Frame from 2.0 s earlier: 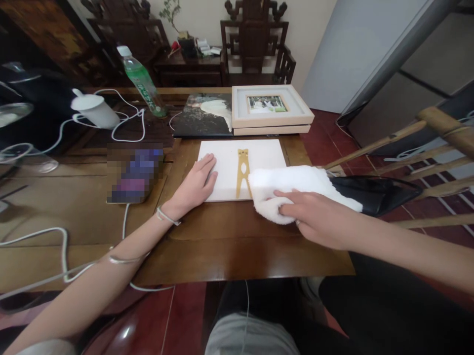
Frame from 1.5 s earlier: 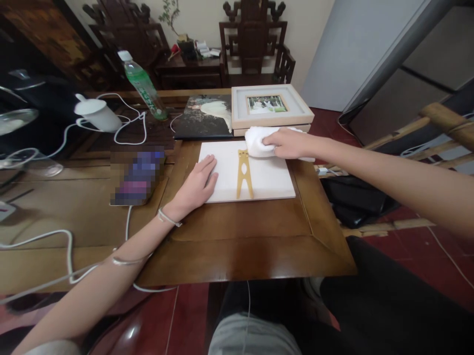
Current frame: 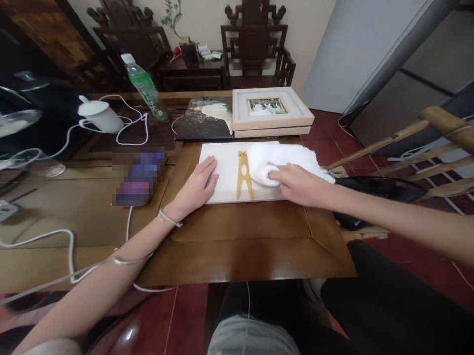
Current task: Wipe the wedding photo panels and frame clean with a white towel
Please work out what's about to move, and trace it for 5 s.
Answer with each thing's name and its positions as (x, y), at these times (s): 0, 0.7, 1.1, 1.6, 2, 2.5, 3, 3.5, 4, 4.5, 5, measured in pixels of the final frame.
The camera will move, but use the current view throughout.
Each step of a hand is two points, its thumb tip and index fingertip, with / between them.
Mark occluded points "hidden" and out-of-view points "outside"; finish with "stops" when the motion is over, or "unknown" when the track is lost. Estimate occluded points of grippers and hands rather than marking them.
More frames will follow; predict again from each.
white towel: (283, 164) (274, 150) (274, 191) (264, 169) (259, 163) (257, 178) (253, 164) (256, 186) (252, 155) (259, 197) (251, 152)
right hand: (288, 184)/(275, 189) (267, 169)/(248, 163) (267, 225)/(243, 217) (256, 189)/(233, 184) (254, 190)/(232, 182) (247, 205)/(228, 201) (246, 191)/(224, 185) (247, 214)/(228, 211) (244, 176)/(225, 173) (247, 229)/(231, 227) (239, 171)/(222, 165)

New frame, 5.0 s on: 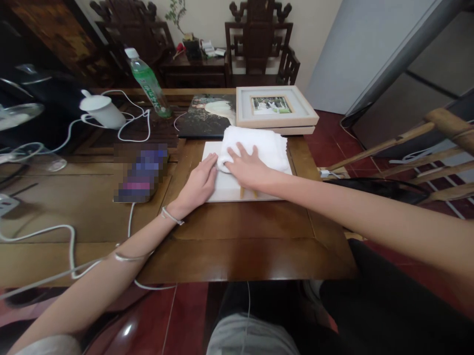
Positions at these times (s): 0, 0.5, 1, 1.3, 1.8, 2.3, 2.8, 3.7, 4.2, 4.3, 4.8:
white towel: (254, 151) (240, 182) (252, 148) (231, 142) (271, 144) (304, 188) (279, 146) (296, 184) (280, 142) (279, 141) (293, 181)
left hand: (218, 167)/(222, 157) (194, 152)/(210, 148) (221, 173)/(223, 162) stops
right hand: (241, 169)/(224, 164) (236, 209)/(230, 220) (240, 164)/(229, 166) (220, 153)/(214, 158) (267, 142)/(263, 145) (313, 208)/(301, 218) (288, 159)/(281, 164) (294, 207)/(279, 211) (279, 158)/(267, 160) (279, 154)/(268, 157) (296, 205)/(275, 208)

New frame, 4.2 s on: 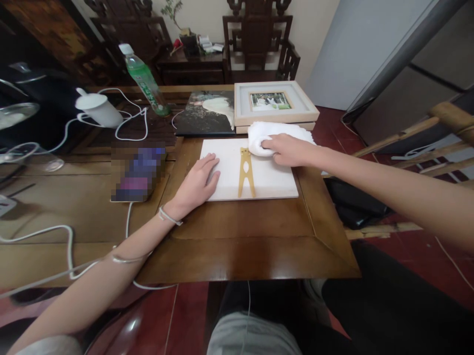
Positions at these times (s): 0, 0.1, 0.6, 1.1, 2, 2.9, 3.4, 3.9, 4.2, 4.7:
white towel: (279, 139) (279, 138) (293, 178) (283, 151) (286, 191) (264, 155) (262, 177) (255, 139) (258, 154) (260, 174)
right hand: (279, 155)/(266, 157) (278, 151)/(268, 155) (296, 203)/(275, 206) (280, 169)/(265, 171) (289, 214)/(265, 216) (257, 176)/(236, 172) (258, 199)/(236, 201) (247, 152)/(235, 155) (249, 171)/(235, 175) (254, 194)/(235, 198)

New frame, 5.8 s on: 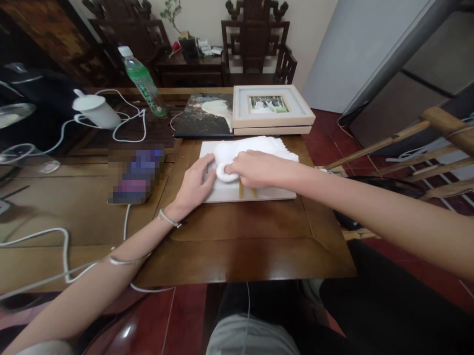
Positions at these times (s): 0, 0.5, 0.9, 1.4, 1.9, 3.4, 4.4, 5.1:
white towel: (253, 158) (224, 142) (250, 138) (294, 152) (292, 170) (280, 149) (279, 152) (284, 173)
left hand: (218, 170)/(218, 158) (219, 174)/(223, 167) (219, 175)/(222, 163) stops
right hand: (244, 174)/(234, 180) (213, 153)/(206, 158) (243, 143)/(236, 150) (300, 166)/(287, 172) (296, 189)/(281, 192) (278, 167)/(262, 168) (277, 172)/(261, 171) (284, 197)/(269, 199)

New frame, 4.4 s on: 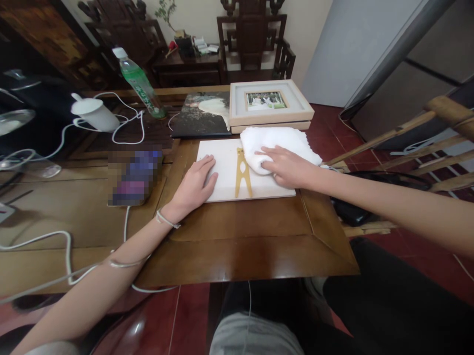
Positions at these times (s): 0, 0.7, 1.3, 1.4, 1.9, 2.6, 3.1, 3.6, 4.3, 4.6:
white towel: (278, 149) (283, 171) (284, 173) (286, 180) (279, 159) (287, 182) (280, 158) (281, 155) (280, 161) (282, 169)
right hand: (276, 169)/(260, 169) (283, 194)/(269, 197) (283, 202)/(269, 202) (286, 209)/(271, 210) (279, 180)/(263, 182) (285, 211)/(270, 210) (277, 178)/(262, 179) (281, 178)/(262, 179) (279, 186)/(263, 185) (280, 196)/(265, 195)

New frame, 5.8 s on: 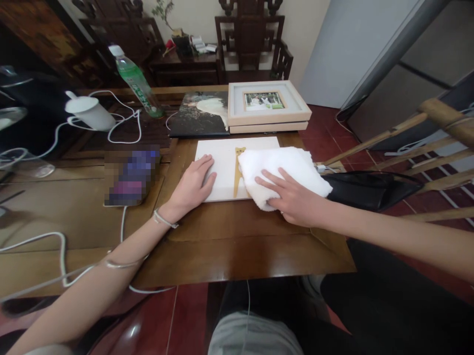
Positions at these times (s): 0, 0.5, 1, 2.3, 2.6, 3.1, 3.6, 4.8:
white towel: (281, 177) (277, 159) (283, 185) (282, 177) (278, 167) (280, 171) (279, 170) (281, 159)
right hand: (280, 205)/(266, 206) (276, 183)/(261, 182) (280, 215)/(265, 212) (279, 209)/(262, 205) (280, 191)/(262, 191) (279, 199)/(261, 196) (280, 193)/(261, 194) (280, 181)/(264, 181)

